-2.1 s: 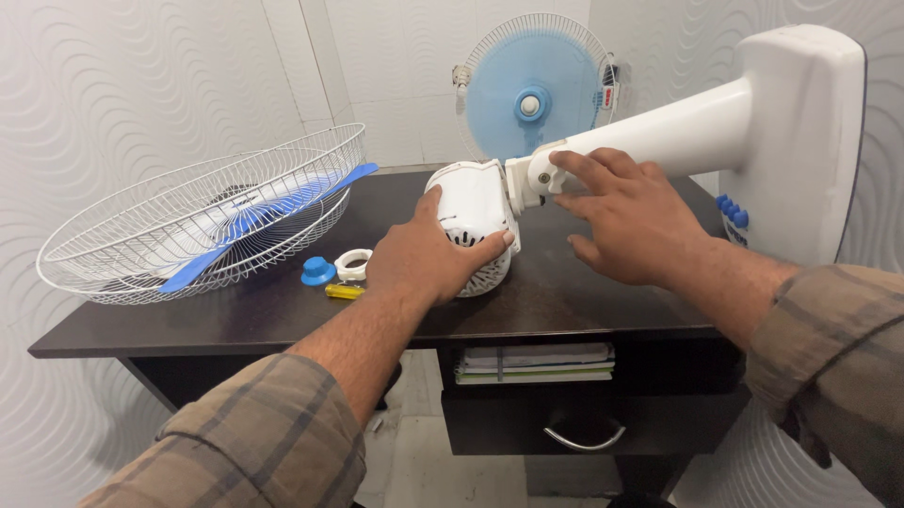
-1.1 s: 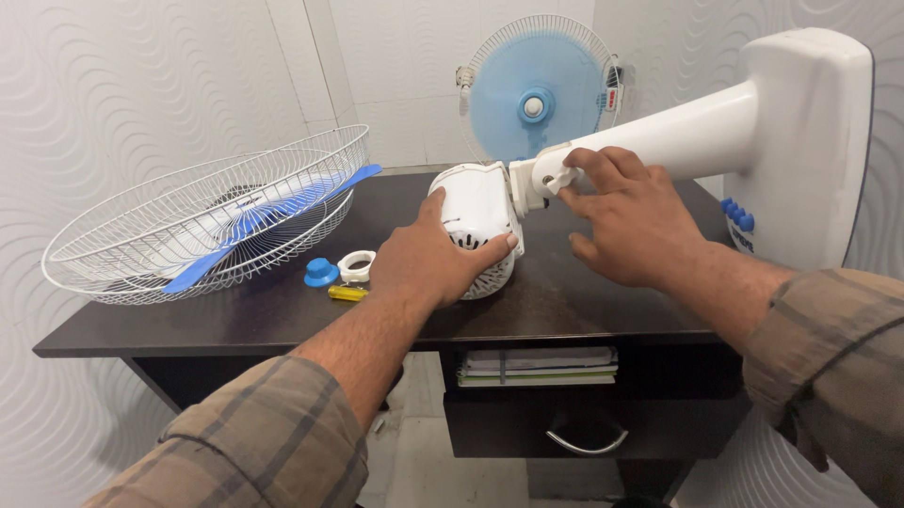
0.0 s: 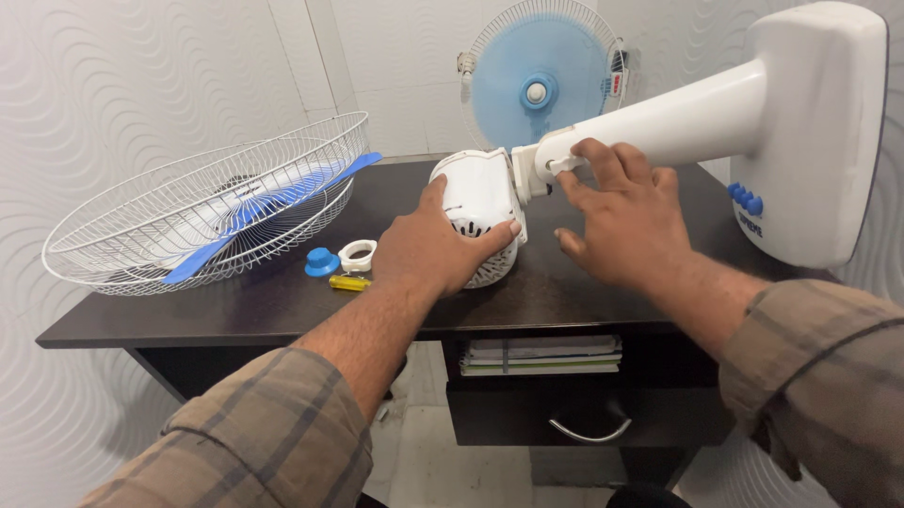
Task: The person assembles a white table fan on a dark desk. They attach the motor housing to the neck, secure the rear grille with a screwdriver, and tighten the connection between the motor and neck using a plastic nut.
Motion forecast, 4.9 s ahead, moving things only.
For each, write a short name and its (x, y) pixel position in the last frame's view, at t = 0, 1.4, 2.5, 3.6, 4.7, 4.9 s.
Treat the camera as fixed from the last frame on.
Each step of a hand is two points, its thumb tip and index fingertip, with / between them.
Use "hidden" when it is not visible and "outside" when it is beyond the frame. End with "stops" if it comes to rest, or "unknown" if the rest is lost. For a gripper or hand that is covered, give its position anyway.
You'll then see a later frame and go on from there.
white table fan body (motor, neck and base): (678, 123) (675, 118) (665, 122) (679, 108) (668, 135) (666, 142)
white plastic wing knob: (562, 165) (563, 160) (557, 171) (568, 147) (556, 184) (557, 189)
left hand: (516, 233)/(432, 185) (509, 228)/(430, 182) (470, 187)/(455, 223) (481, 198)/(463, 217) (475, 242)/(360, 160) (470, 218)/(366, 171)
right hand: (565, 241)/(567, 176) (759, 165)/(886, 98) (749, 199)/(803, 195) (791, 184)/(840, 186) (754, 172)/(768, 182) (749, 181)/(776, 180)

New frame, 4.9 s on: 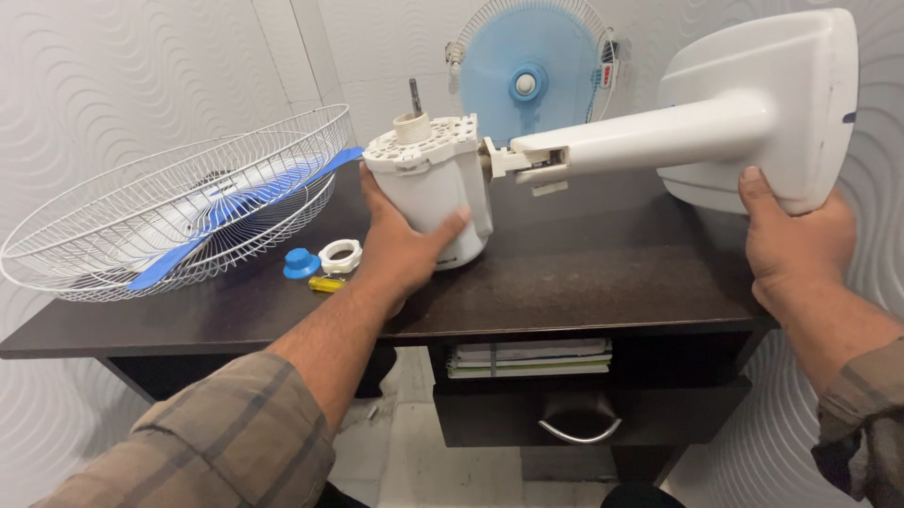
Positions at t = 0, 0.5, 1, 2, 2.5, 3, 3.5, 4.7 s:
white table fan body (motor, neck and base): (661, 137) (647, 174) (641, 160) (631, 161) stops
yellow-handled screwdriver: (329, 285) (329, 285) (329, 285) (329, 285) (329, 285) (362, 295) (354, 302) (352, 297)
white plastic wing knob: (549, 188) (551, 209) (545, 192) (552, 192) stops
left hand: (461, 218)/(354, 171) (419, 166)/(406, 161) (419, 143)/(391, 140) (406, 254)/(398, 254) (342, 284)/(328, 268) (353, 300)/(342, 273) (345, 304)/(337, 290) (353, 276)/(334, 280)
right hand: (746, 176)/(774, 174) (760, 185)/(829, 170) (732, 192)/(791, 186) (649, 217)/(678, 205) (483, 293)/(489, 275) (408, 311)/(419, 291) (422, 302)/(429, 299) (399, 308)/(403, 262)

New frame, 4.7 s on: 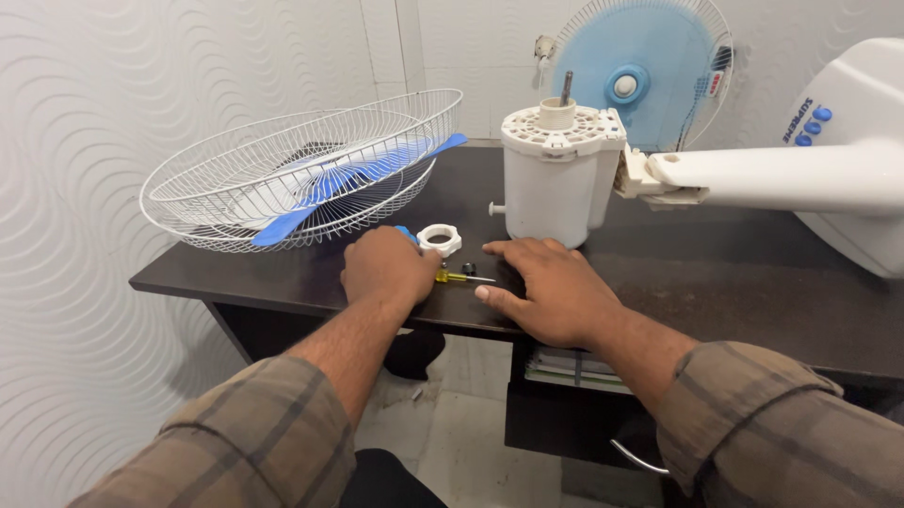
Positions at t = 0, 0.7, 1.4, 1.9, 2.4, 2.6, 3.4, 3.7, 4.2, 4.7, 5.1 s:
yellow-handled screwdriver: (449, 277) (422, 270) stops
left hand: (436, 256)/(415, 258) (434, 245)/(428, 249) (525, 236)/(519, 243) (454, 247)/(453, 235) (448, 264)/(444, 258) (445, 261)/(443, 250) (469, 238)/(462, 226) (525, 228)/(517, 214) (656, 272)/(663, 247) (557, 232)/(510, 167) (547, 245)/(491, 179)
right hand: (482, 295)/(488, 250) (493, 275)/(508, 247) (529, 257)/(525, 241) (564, 226)/(561, 232) (593, 216)/(586, 222) (594, 218)/(587, 224) (599, 233)/(599, 233) (616, 242)/(592, 235) (636, 260)/(622, 248) (861, 231)/outside (857, 237)/(902, 250)

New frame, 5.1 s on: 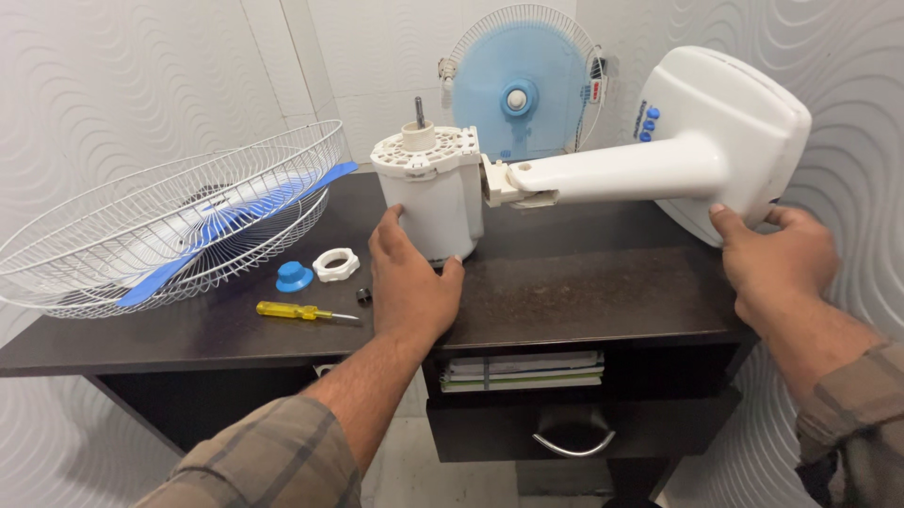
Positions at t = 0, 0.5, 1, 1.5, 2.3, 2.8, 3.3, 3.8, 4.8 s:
white table fan body (motor, neck and base): (610, 172) (596, 180) (594, 178) (593, 196) (591, 218) (576, 209) (541, 211) (535, 203) (554, 199)
white plastic wing knob: (535, 202) (503, 198) (503, 196) (487, 207) hidden hidden hidden hidden hidden
left hand: (454, 262)/(389, 207) (445, 252)/(373, 191) (496, 264)/(435, 195) (504, 231)/(439, 160) (549, 260)/(488, 193) (530, 255)/(471, 181) (497, 231)/(439, 178) (628, 309)/(562, 204) (590, 300)/(596, 226)
right hand: (718, 213)/(754, 219) (681, 221)/(736, 228) (843, 161)/(773, 187) (737, 200)/(717, 201) (699, 226)/(680, 220) (676, 221)/(665, 203) (641, 220)/(665, 192) (629, 218)/(661, 181) (768, 121)/(724, 154)

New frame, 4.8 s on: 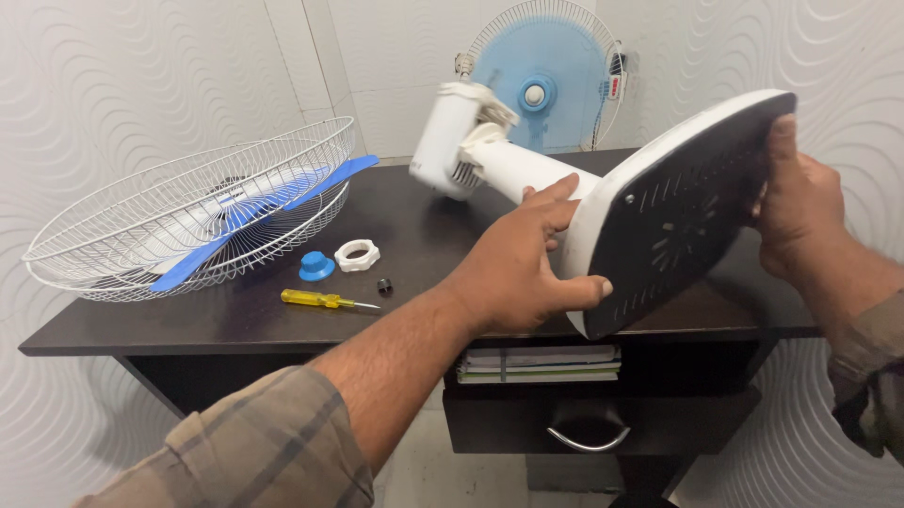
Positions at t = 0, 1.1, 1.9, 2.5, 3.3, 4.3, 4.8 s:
small metal screw: hidden hidden hidden hidden (513, 272) (472, 275) hidden
left hand: (599, 288)/(606, 216) (465, 221)/(467, 183) (475, 269)/(463, 235) (479, 259)/(429, 199) (502, 286)/(493, 274) (473, 281)/(468, 282) (476, 276)/(467, 286)
right hand: (781, 115)/(735, 148) (641, 182)/(646, 197) (671, 178)/(650, 215) (822, 109)/(738, 157) (548, 195)/(484, 253) (548, 225)/(561, 229) (663, 180)/(671, 207)

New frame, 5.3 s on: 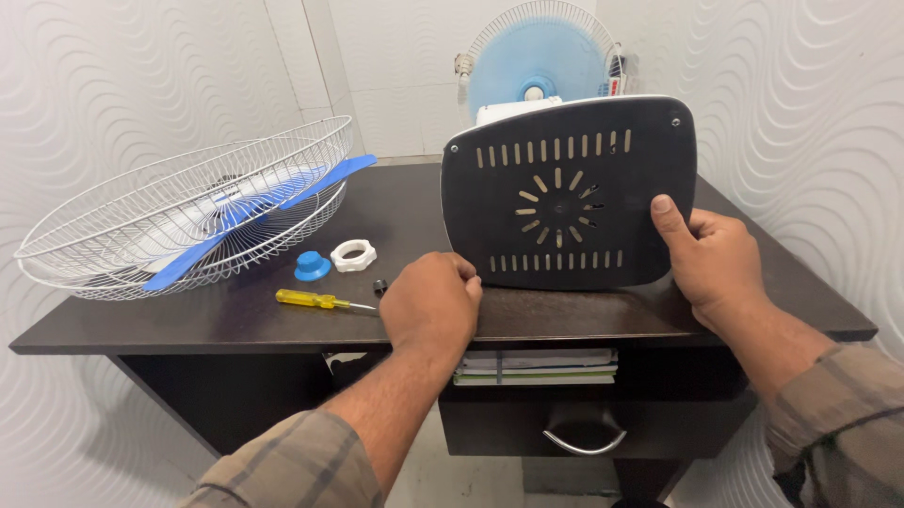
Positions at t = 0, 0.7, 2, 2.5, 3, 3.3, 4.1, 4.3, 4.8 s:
yellow-handled screwdriver: (322, 301) (322, 301) (341, 315) (455, 311) (452, 307) (462, 315) (473, 319) (483, 349) (480, 326)
left hand: (479, 282)/(471, 281) (481, 278)/(473, 296) (344, 319)/(340, 309) (455, 317)/(442, 324) (460, 316)/(445, 316) (474, 331)/(455, 332) (490, 332)/(469, 336) (489, 325)/(472, 354) (498, 326)/(490, 340)
right hand: (659, 200)/(655, 231) (656, 204)/(653, 241) (623, 238)/(643, 268) (509, 315)/(515, 321) (504, 314)/(515, 323) (483, 305)/(487, 320) (476, 298)/(496, 312) (484, 294)/(496, 314) (484, 288)/(482, 314)

